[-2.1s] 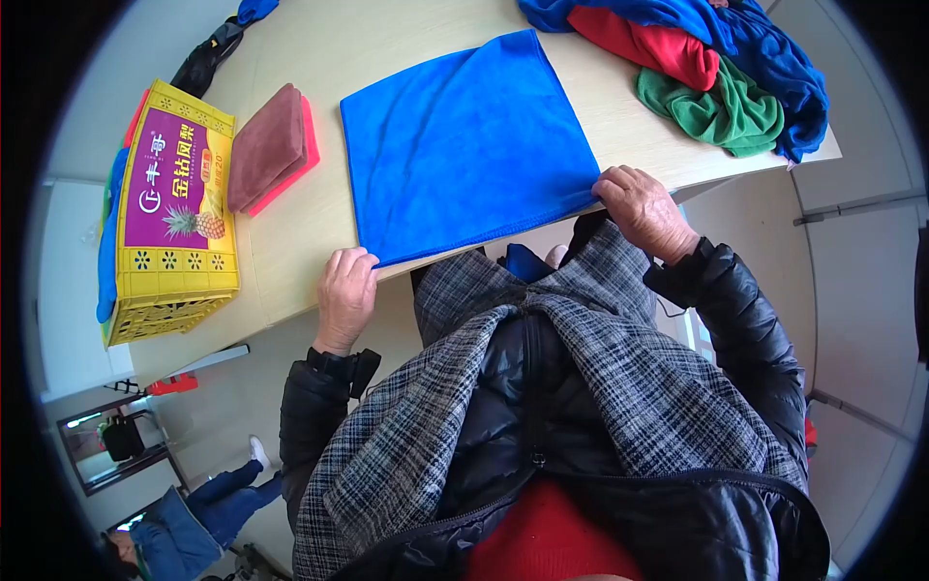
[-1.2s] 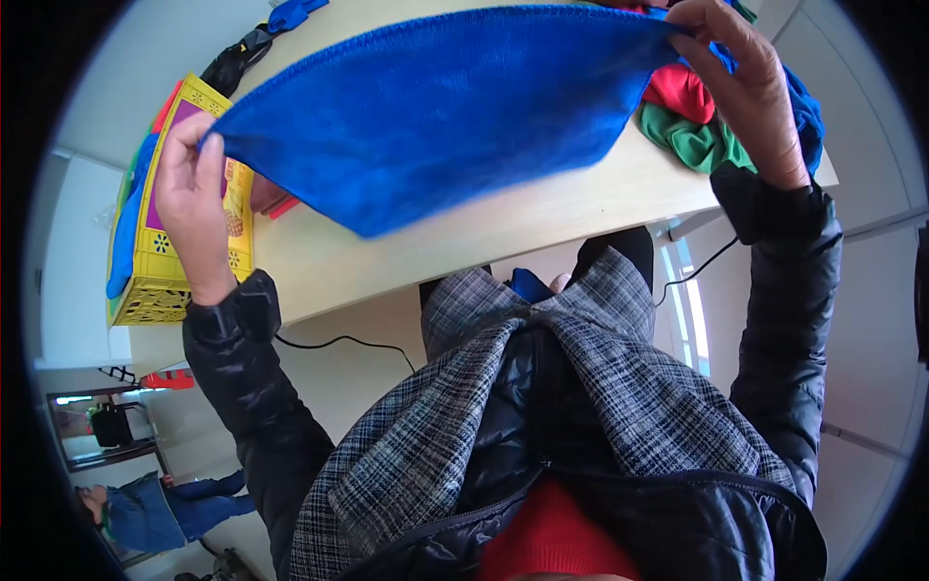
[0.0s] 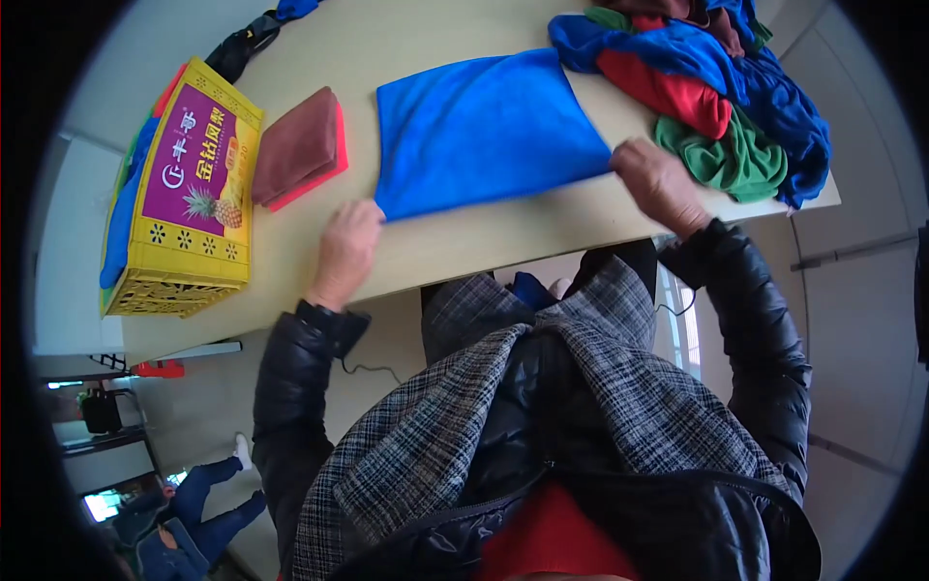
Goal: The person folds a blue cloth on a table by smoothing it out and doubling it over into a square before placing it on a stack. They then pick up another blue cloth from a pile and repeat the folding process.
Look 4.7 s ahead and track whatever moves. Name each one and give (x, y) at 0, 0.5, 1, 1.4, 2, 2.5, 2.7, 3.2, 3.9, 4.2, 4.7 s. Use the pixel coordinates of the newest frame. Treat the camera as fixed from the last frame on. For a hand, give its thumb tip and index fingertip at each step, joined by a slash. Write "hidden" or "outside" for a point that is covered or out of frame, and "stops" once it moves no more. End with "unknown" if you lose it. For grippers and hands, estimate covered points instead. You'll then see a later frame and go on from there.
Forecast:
blue square cloth: (488, 131) (495, 178) (489, 182) (486, 178) (488, 179) (488, 176) (487, 173) (488, 163) (488, 168) (477, 170) (487, 162)
left hand: (377, 227)/(377, 220) (376, 185)/(373, 180) (384, 121)/(381, 113) (370, 108)/(365, 114) (374, 112)/(370, 117) (366, 112)/(363, 121) (366, 113)/(360, 115) (517, 83)/(520, 73) (511, 67)/(503, 64) (463, 86)/(457, 83) (437, 92)/(429, 92)
right hand: (625, 174)/(620, 166) (582, 171)/(582, 165) (551, 77)/(557, 71) (570, 66)/(567, 63) (546, 69)/(548, 69) (547, 65)/(542, 60) (542, 67)/(542, 61) (544, 214)/(543, 167) unknown

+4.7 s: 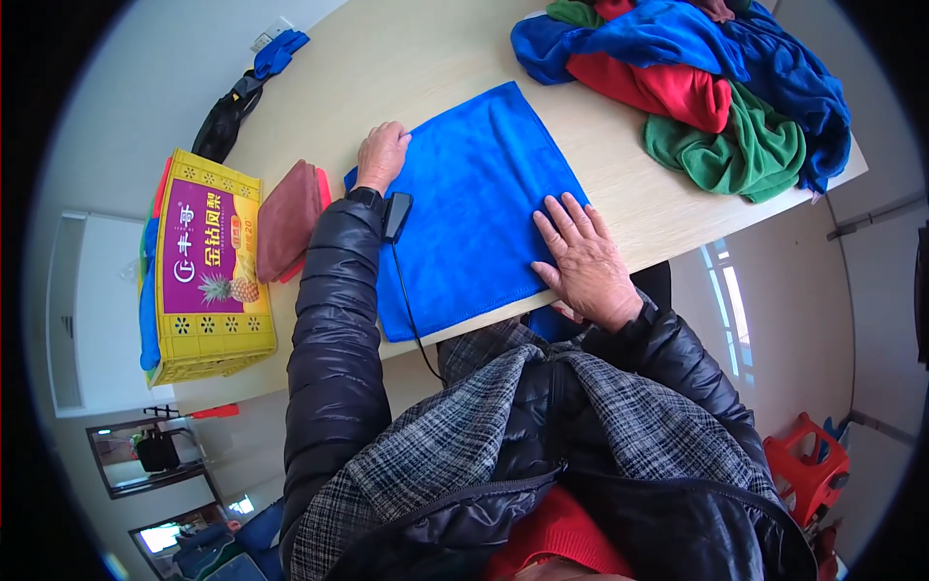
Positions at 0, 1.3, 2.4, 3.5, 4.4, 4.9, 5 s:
left hand: (410, 134)/(402, 135) (395, 195)/(374, 170) (438, 288)/(420, 247) (412, 179)/(389, 155) (432, 232)/(411, 197) (446, 339)/(427, 289) (441, 346)/(427, 302)

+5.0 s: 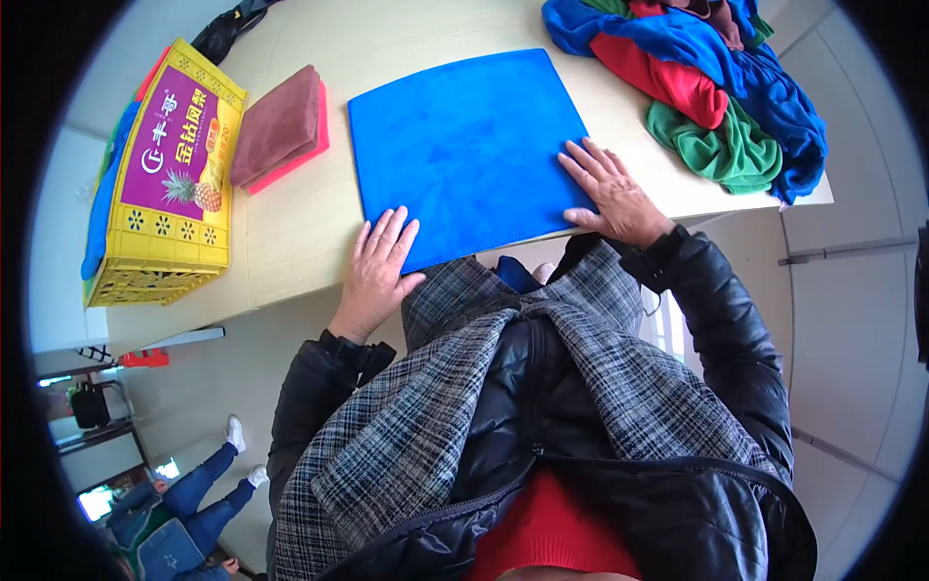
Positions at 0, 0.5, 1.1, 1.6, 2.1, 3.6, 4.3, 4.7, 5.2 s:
blue square cloth: (470, 153) (467, 177) (460, 141) (464, 156) (453, 160) (453, 154) (467, 156) (467, 150) (473, 156)
left hand: (420, 272)/(417, 221) (379, 278)/(382, 259) (368, 140)/(362, 134) (363, 178)/(348, 162) (351, 183)/(342, 175) (476, 203)/(470, 191) (498, 197)/(491, 187) (501, 196)/(494, 187) (423, 221)/(421, 199)
right hand: (565, 214)/(563, 154) (609, 232)/(590, 206) (552, 98)/(554, 109) (565, 135)/(575, 131) (559, 141)/(570, 138) (549, 191)/(530, 169) (550, 187)/(533, 165) (572, 174)/(554, 153) (595, 187)/(577, 167)

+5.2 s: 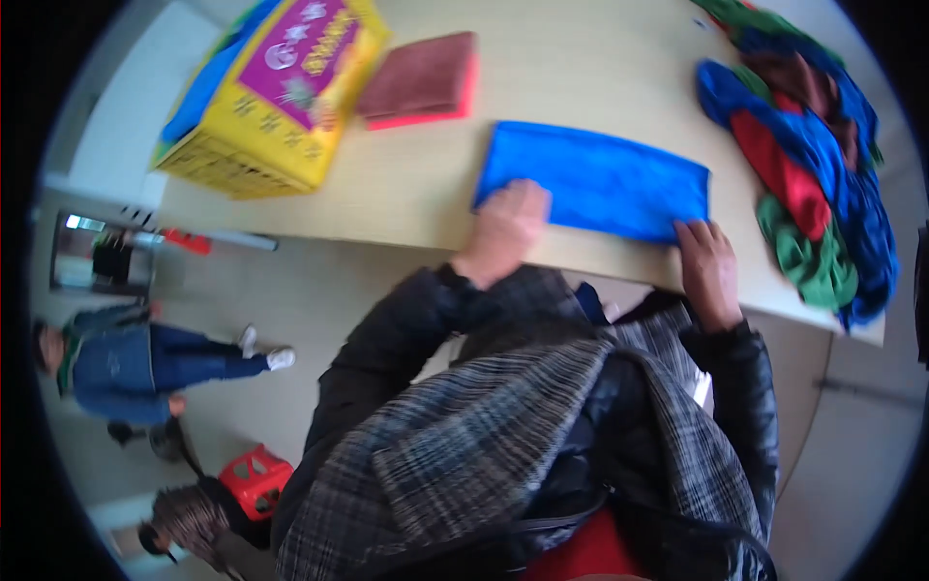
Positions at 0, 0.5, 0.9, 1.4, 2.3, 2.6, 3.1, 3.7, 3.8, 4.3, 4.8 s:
left hand: (536, 217)/(542, 198) (485, 214)/(494, 188) (580, 206)/(580, 176) (564, 201)/(556, 160) (539, 187)/(527, 151) (538, 186)/(526, 150) unknown
right hand: (692, 249)/(683, 226) (710, 259)/(703, 236) (620, 203)/(621, 172) (666, 215)/(678, 184) (675, 221)/(685, 194) stops

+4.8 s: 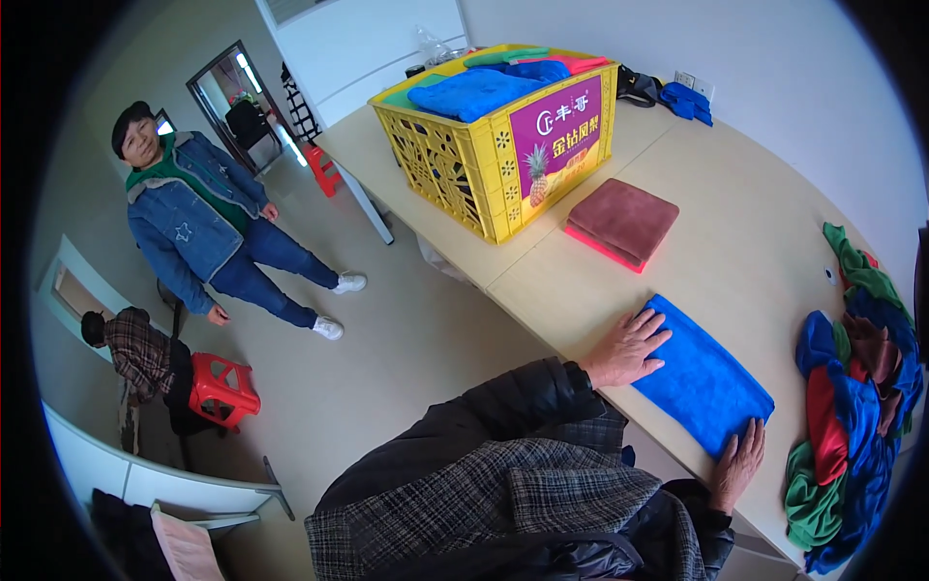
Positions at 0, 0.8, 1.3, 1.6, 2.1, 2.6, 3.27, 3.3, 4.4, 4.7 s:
blue square cloth: (695, 373) (695, 373) (695, 373) (695, 373) (698, 388) (699, 388) (705, 391) (705, 391) (689, 380) (692, 382)

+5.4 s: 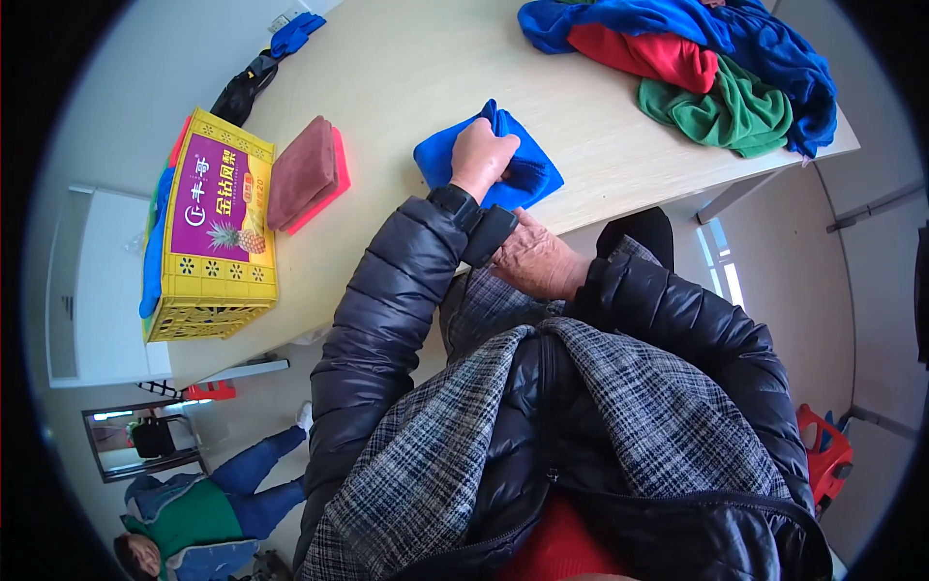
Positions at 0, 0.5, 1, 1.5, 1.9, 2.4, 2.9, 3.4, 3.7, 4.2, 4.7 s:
left hand: (517, 133)/(500, 146) (474, 174)/(457, 156) (480, 189)/(457, 154) (475, 194)/(454, 160) (482, 161)/(472, 129) (493, 169)/(478, 133) (486, 231)/(470, 200) (475, 203)/(462, 187) (461, 208)/(453, 189) (449, 235)/(442, 207) (425, 141)/(420, 142)
right hand: (497, 269)/(476, 239) (499, 270)/(472, 234) (494, 262)/(477, 232) (473, 169)/(473, 134) (484, 176)/(485, 134) (489, 179)/(491, 138) (496, 175)/(495, 135) (496, 171)/(501, 133) (483, 173)/(491, 134) unknown

